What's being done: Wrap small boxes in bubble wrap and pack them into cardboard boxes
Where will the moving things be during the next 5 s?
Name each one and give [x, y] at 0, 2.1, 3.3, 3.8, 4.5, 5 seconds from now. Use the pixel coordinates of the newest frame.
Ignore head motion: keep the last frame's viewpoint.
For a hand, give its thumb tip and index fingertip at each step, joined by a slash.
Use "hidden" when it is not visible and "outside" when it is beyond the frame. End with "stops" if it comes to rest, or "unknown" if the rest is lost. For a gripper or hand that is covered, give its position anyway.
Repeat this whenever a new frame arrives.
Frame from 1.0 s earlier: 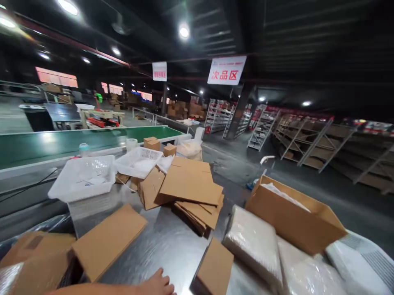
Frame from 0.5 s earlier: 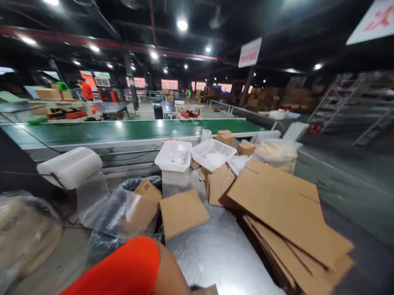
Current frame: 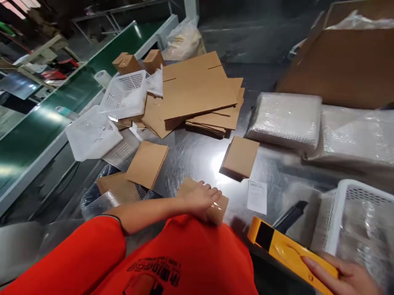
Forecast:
small cardboard box: [203, 201] [205, 206] [198, 212] [202, 209] [207, 207] [215, 199]
yellow tape dispenser: [289, 254] [293, 175] [291, 179] stops
bubble-wrapped pink box: hidden hidden [224, 216] [194, 192] [202, 188] [201, 190]
left hand: [209, 219]/[220, 194] [187, 196]/[186, 191] [219, 218]/[223, 193] unknown
right hand: [300, 250]/[310, 272] [306, 186]/[314, 178] [230, 220]/[245, 189] [206, 209]/[213, 183] [213, 201]/[208, 185] [205, 199]/[203, 184]

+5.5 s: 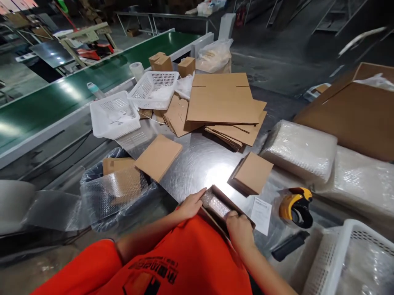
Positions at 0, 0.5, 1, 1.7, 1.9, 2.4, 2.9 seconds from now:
small cardboard box: [225, 212] [224, 213] [226, 210] [225, 209] [220, 211] [218, 215] [215, 216]
bubble-wrapped pink box: [218, 206] [214, 205] [214, 203] [229, 210] [221, 207] [218, 210] [215, 216]
left hand: [200, 201]/[207, 188] [199, 203]/[209, 192] [208, 192]/[210, 182] [207, 191]/[210, 183] [206, 193]/[210, 186] [209, 204]/[211, 187] [208, 208]/[207, 198]
right hand: [234, 220]/[232, 217] [225, 215]/[225, 217] [221, 211]/[218, 198] [209, 204]/[200, 199] [239, 217]/[232, 207] [226, 217]/[235, 211] [228, 221]/[233, 221]

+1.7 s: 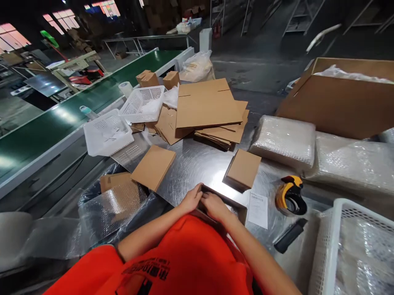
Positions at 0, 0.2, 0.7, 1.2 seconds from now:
small cardboard box: [222, 207] [216, 210] [216, 214] [213, 215]
bubble-wrapped pink box: [225, 208] [217, 206] [215, 209] [213, 216]
left hand: [203, 192]/[205, 184] [202, 194]/[205, 187] [206, 205]/[207, 188] [205, 209]/[204, 200]
right hand: [205, 205]/[197, 201] [234, 213]/[227, 204] [224, 215]/[233, 208] [225, 219]/[231, 219]

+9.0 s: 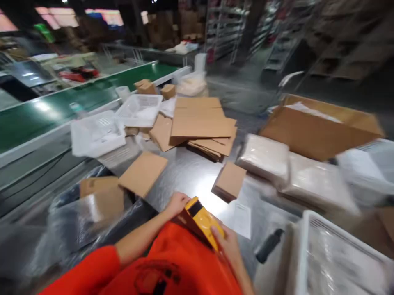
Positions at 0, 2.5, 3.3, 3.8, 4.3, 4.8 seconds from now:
small cardboard box: [192, 223] [193, 217] [202, 223] [181, 205] stops
yellow tape dispenser: [204, 221] hidden [242, 251] [213, 230] [221, 240] [208, 227]
left hand: [196, 199]/[192, 203] [184, 226]/[186, 201] [188, 227]/[197, 203] [170, 208]/[184, 186] [185, 224]/[198, 202] [186, 225]/[198, 202]

